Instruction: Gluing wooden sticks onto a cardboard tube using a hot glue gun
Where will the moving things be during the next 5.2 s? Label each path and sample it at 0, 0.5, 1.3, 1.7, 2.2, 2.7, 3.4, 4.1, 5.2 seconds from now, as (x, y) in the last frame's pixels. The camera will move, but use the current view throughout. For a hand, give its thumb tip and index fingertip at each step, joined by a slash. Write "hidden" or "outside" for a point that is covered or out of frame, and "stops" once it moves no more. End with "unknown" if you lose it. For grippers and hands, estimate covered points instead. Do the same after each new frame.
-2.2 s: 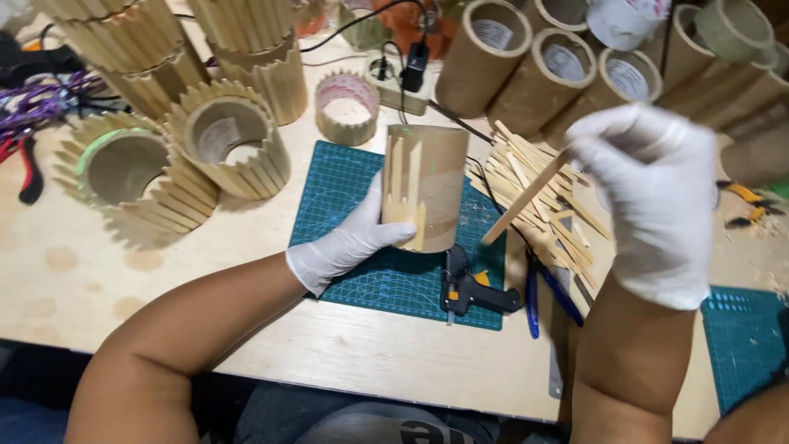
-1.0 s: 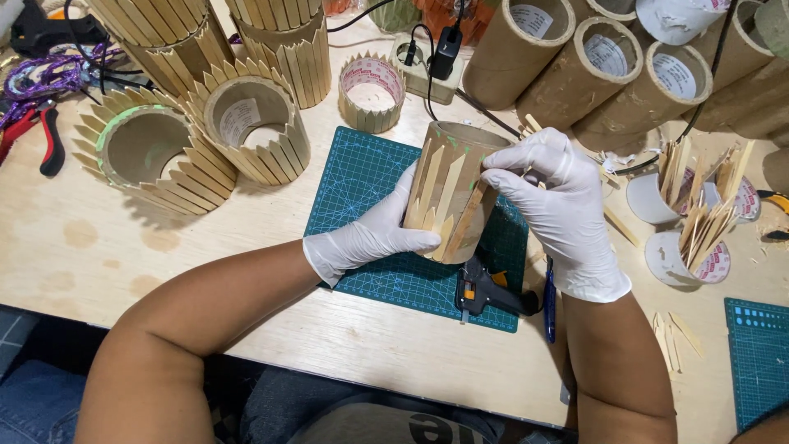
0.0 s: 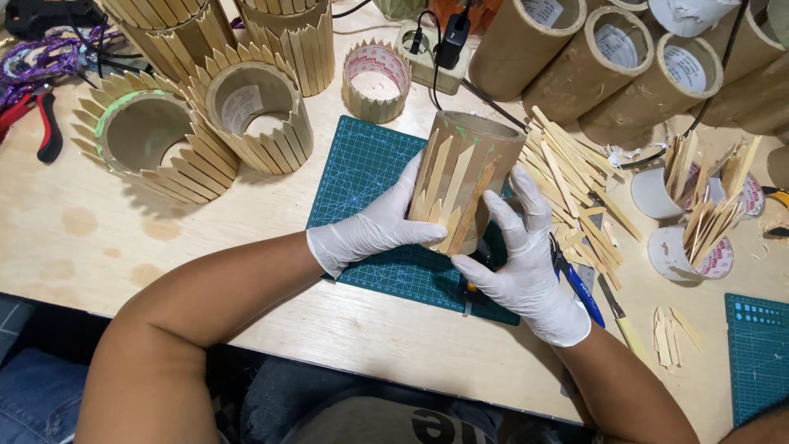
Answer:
cardboard tube partly covered with sticks: (465, 183) (468, 183) (470, 182) (469, 181) (470, 181) (469, 181) (444, 155) (442, 160) (458, 173)
black hot glue gun: (476, 284) (476, 284) (476, 284) (476, 284) (476, 284) (476, 284) (483, 277) (488, 269) (518, 259)
long brown wooden stick: (473, 207) (475, 207) (477, 205) (478, 204) (477, 205) (476, 206) (446, 163) (434, 168) (454, 192)
left hand: (449, 240)/(438, 147) (449, 241)/(440, 149) (452, 246)/(440, 151) (451, 241)/(439, 149) (453, 244)/(441, 149) (455, 245)/(440, 148) (439, 200)/(412, 133) (442, 203)/(413, 131) (449, 231)/(427, 140)
right hand: (452, 254)/(487, 191) (450, 256)/(486, 192) (453, 256)/(486, 193) (466, 249)/(487, 191) (456, 253)/(480, 195) (456, 254)/(478, 197) (502, 301)/(505, 251) (507, 291)/(505, 256) (484, 277)/(497, 264)

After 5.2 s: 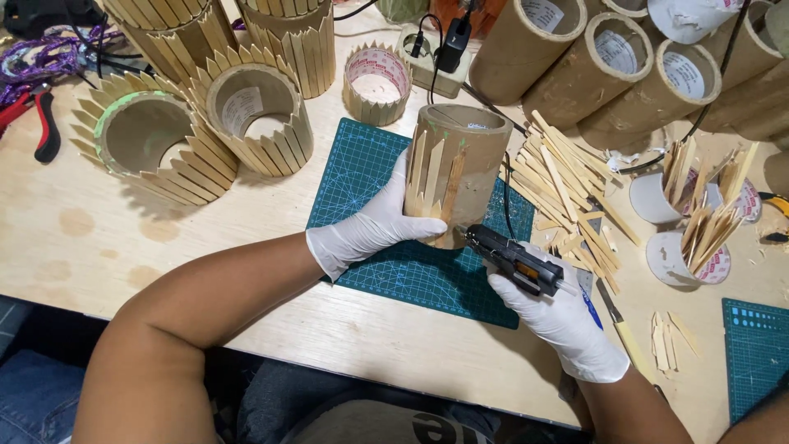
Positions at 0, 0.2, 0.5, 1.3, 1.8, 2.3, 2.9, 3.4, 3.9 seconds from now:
black hot glue gun: (515, 260) (518, 261) (519, 260) (521, 261) (519, 263) (520, 265) (521, 266) (507, 283) (476, 280)
long brown wooden stick: (452, 194) (453, 195) (453, 196) (456, 197) (457, 196) (457, 196) (456, 197) (453, 190) (436, 183)
right hand: (481, 279)/(495, 265) (488, 272)/(499, 264) (488, 275)/(499, 261) (496, 266)/(503, 243) (490, 271)/(505, 241) (485, 279)/(503, 243) (477, 289)/(497, 252) (512, 317)/(514, 266) (605, 282)/(592, 269)

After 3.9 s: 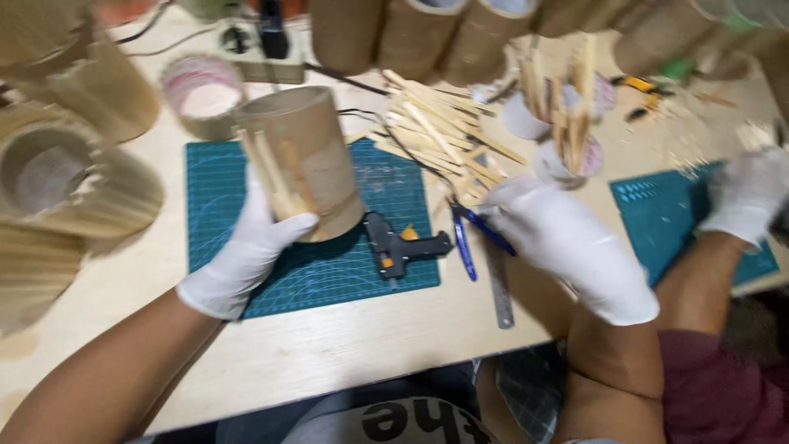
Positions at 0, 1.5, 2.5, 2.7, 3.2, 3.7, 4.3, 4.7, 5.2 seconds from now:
cardboard tube partly covered with sticks: (300, 163) (311, 165) (311, 166) (312, 166) (310, 165) (310, 165) (310, 163) (312, 165) (318, 167)
long brown wooden stick: (297, 183) (314, 182) (317, 185) (317, 186) (314, 184) (314, 184) (315, 182) (316, 183) (322, 186)
short pointed wooden stick: hidden (339, 223) (326, 219) (325, 220) (323, 219) (322, 218) (324, 217) (326, 218) (331, 220)
right hand: (493, 216)/(481, 207) (343, 227)/(336, 189) (332, 217)/(328, 187) (333, 222)/(325, 185) (333, 235)/(315, 190) (334, 240)/(317, 188) (336, 237)/(321, 187) (337, 234)/(322, 190) (338, 226)/(352, 165)

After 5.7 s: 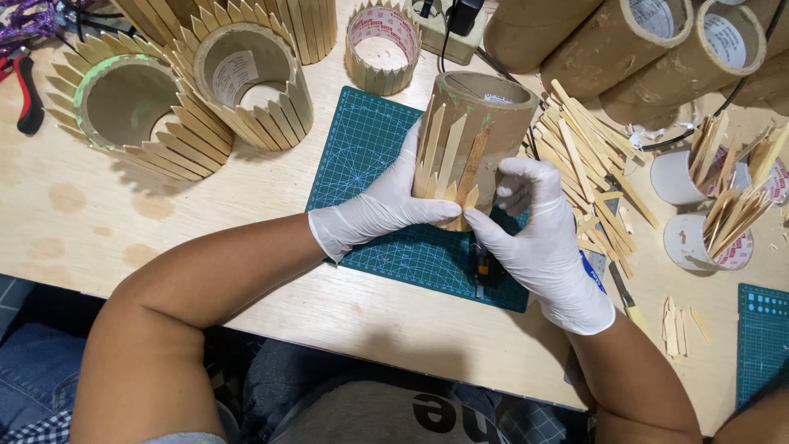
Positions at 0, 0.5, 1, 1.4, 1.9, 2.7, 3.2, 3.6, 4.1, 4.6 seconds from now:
black hot glue gun: (487, 261) (494, 260) (541, 292) (557, 251) (551, 237) (541, 238) stops
right hand: (467, 212)/(509, 168) (520, 286)/(509, 230) (555, 333)/(524, 283) (513, 278)/(528, 245) (503, 265)/(525, 223) (498, 258)/(536, 210) (496, 253)/(538, 210) (500, 255)/(532, 212) (506, 253)/(535, 216) (513, 250)/(529, 214)

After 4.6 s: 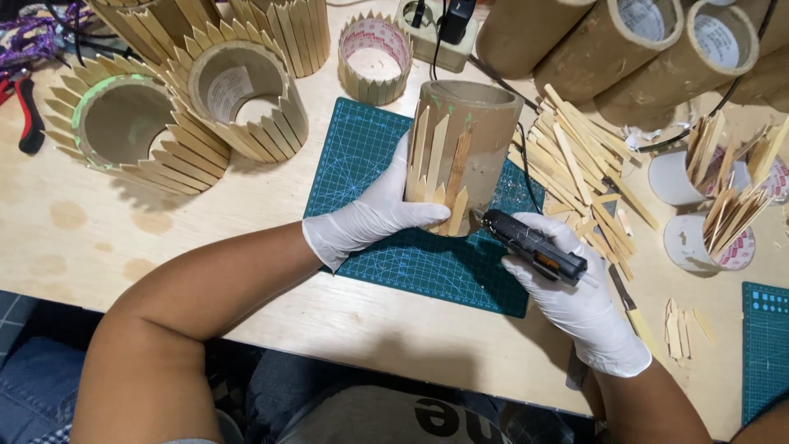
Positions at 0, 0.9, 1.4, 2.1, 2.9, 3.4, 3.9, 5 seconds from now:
black hot glue gun: (535, 245) (536, 245) (536, 244) (536, 245) (535, 244) (522, 257) (486, 268) (486, 268)
left hand: (450, 218)/(425, 123) (451, 221)/(428, 122) (451, 221)/(429, 124) (451, 219)/(428, 121) (451, 220)/(429, 122) (444, 209)/(429, 120) (442, 207)/(435, 120) (457, 211)/(436, 109)
right hand: (508, 256)/(523, 219) (507, 247)/(523, 220) (494, 259)/(521, 217) (499, 257)/(520, 219) (506, 258)/(529, 217) (544, 291)/(539, 214) (507, 285)/(498, 231) (732, 119)/(731, 108)

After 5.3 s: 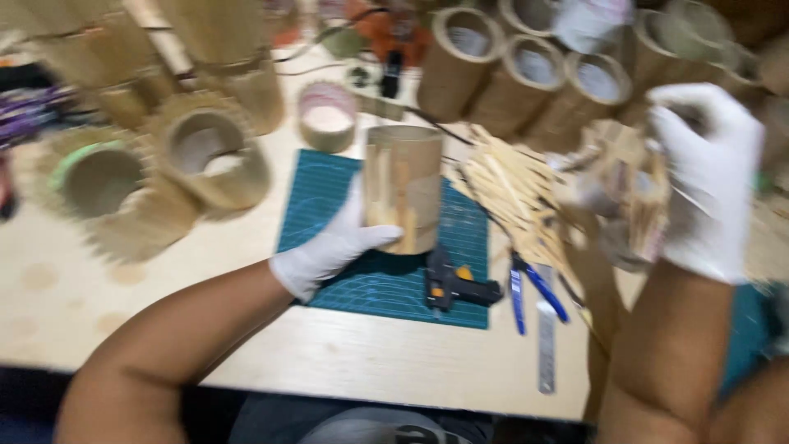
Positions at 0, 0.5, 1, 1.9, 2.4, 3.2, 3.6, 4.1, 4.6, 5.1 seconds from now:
long pale pointed wooden stick: hidden (469, 230) (426, 228) (416, 214) (415, 211) (421, 214) stops
left hand: (399, 233)/(385, 167) (388, 238)/(374, 160) (401, 246)/(379, 165) (399, 244)/(378, 164) (401, 244)/(381, 161) (402, 246)/(381, 164) stops
right hand: (654, 114)/(650, 99) (481, 207)/(492, 167) (426, 207)/(437, 182) (421, 180)/(429, 152) (423, 215)/(427, 188) (408, 262)/(422, 209) (406, 261)/(420, 207) (405, 260)/(420, 206) (405, 271)/(422, 206) (404, 268)/(421, 205)

